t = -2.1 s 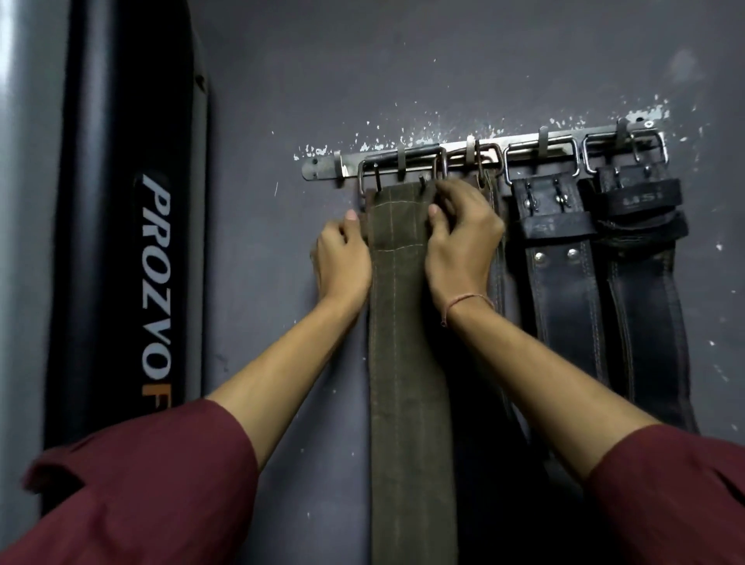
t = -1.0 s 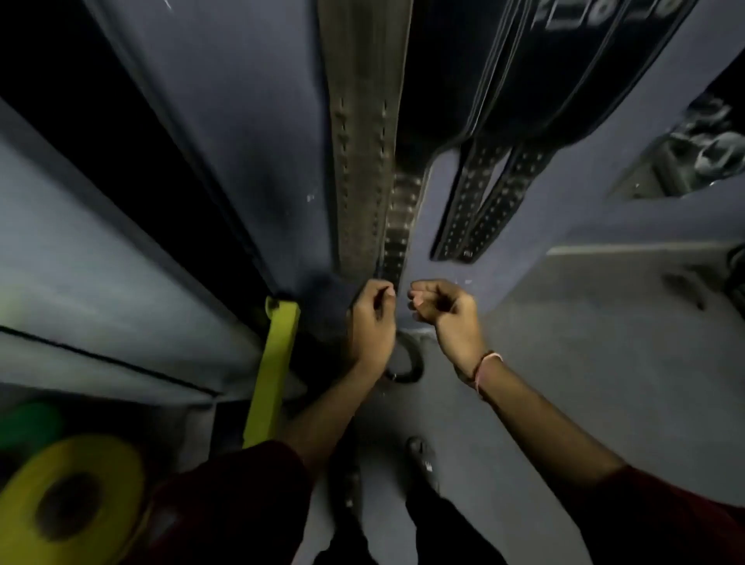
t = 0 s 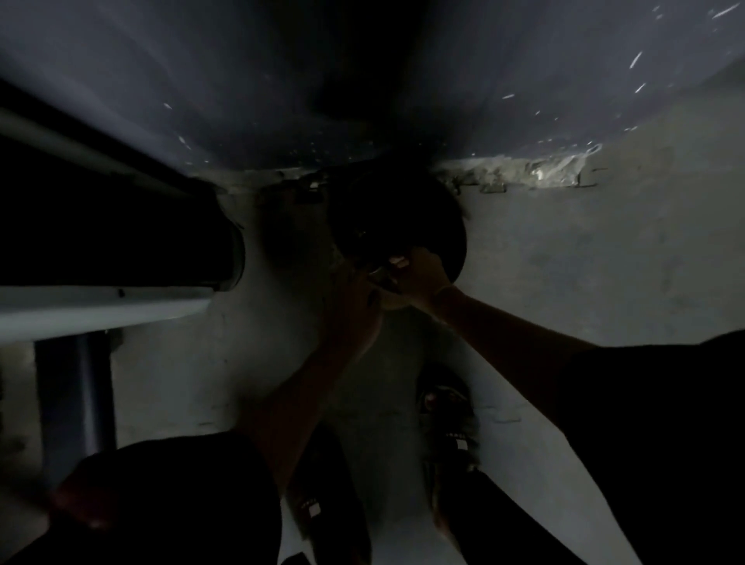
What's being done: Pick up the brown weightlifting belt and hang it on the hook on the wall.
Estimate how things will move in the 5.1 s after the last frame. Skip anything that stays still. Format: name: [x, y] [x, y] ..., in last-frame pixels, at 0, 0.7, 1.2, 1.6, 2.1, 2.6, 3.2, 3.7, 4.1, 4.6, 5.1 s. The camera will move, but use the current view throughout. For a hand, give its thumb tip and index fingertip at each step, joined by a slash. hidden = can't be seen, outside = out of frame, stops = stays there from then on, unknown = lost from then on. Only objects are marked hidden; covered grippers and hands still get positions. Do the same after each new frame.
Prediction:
brown weightlifting belt: [398, 227] [391, 244] [471, 293] hidden hidden hidden hidden hidden hidden hidden hidden
left hand: [372, 290]/[366, 264] [353, 318]/[343, 281] [441, 376]/[470, 328] unknown
right hand: [388, 267]/[392, 260] [372, 292]/[376, 282] [464, 370]/[453, 358] unknown

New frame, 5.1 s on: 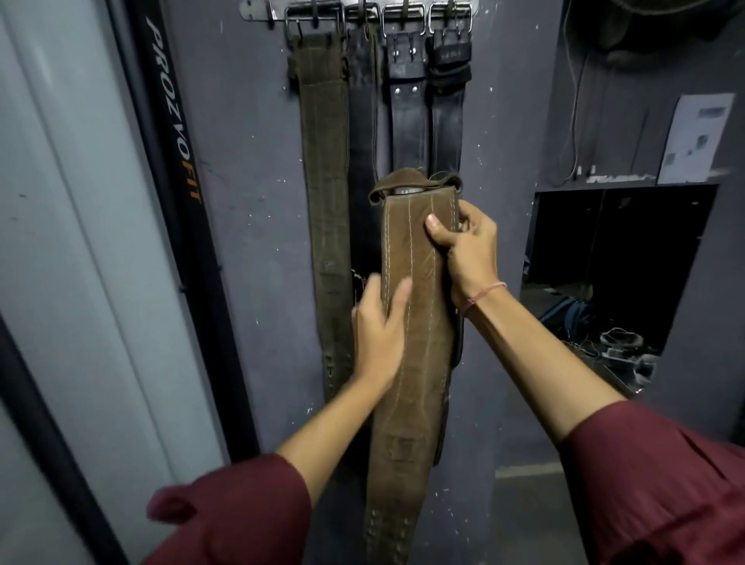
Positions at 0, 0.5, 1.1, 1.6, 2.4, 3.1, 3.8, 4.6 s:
brown weightlifting belt: [413, 355] [397, 389] [405, 376] [412, 378] [426, 362] [411, 374] [404, 348] [292, 206]
left hand: [407, 279]/[405, 296] [377, 231]/[379, 256] [382, 237]/[384, 248] [385, 264]/[396, 278] [421, 275]/[418, 242] [377, 249]/[366, 235] [351, 200]/[370, 203] [232, 65]/[245, 76]
right hand: [427, 222]/[427, 209] [408, 382]/[410, 362] [410, 240]/[402, 237] [417, 248]/[411, 237] [450, 204]/[439, 218] [419, 242]/[423, 233] [422, 205]/[404, 219] [304, 67]/[304, 94]

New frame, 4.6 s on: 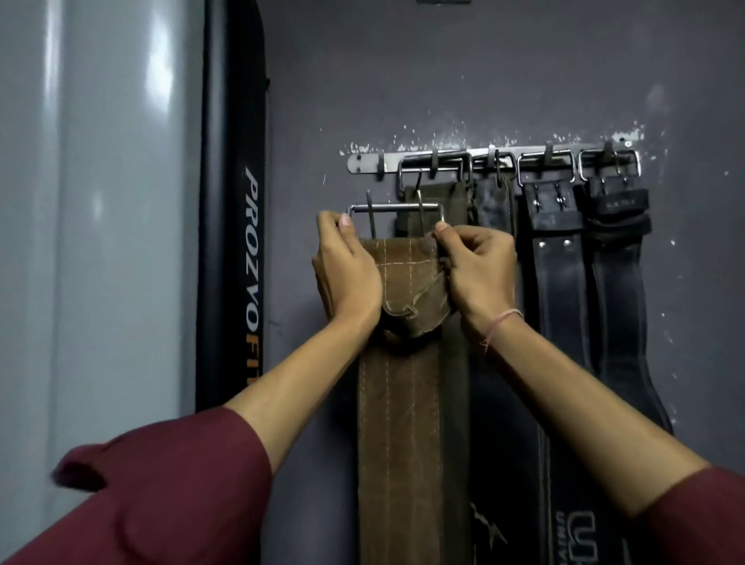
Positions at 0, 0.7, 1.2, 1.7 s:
brown weightlifting belt: [400, 414] [376, 308] [383, 313] [385, 364]
left hand: [341, 216]/[353, 229] [332, 148]/[337, 163] [334, 166]/[340, 181] [334, 235]/[339, 244]
right hand: [439, 217]/[430, 250] [411, 153]/[407, 172] [410, 160]/[411, 156] [408, 239]/[418, 218]

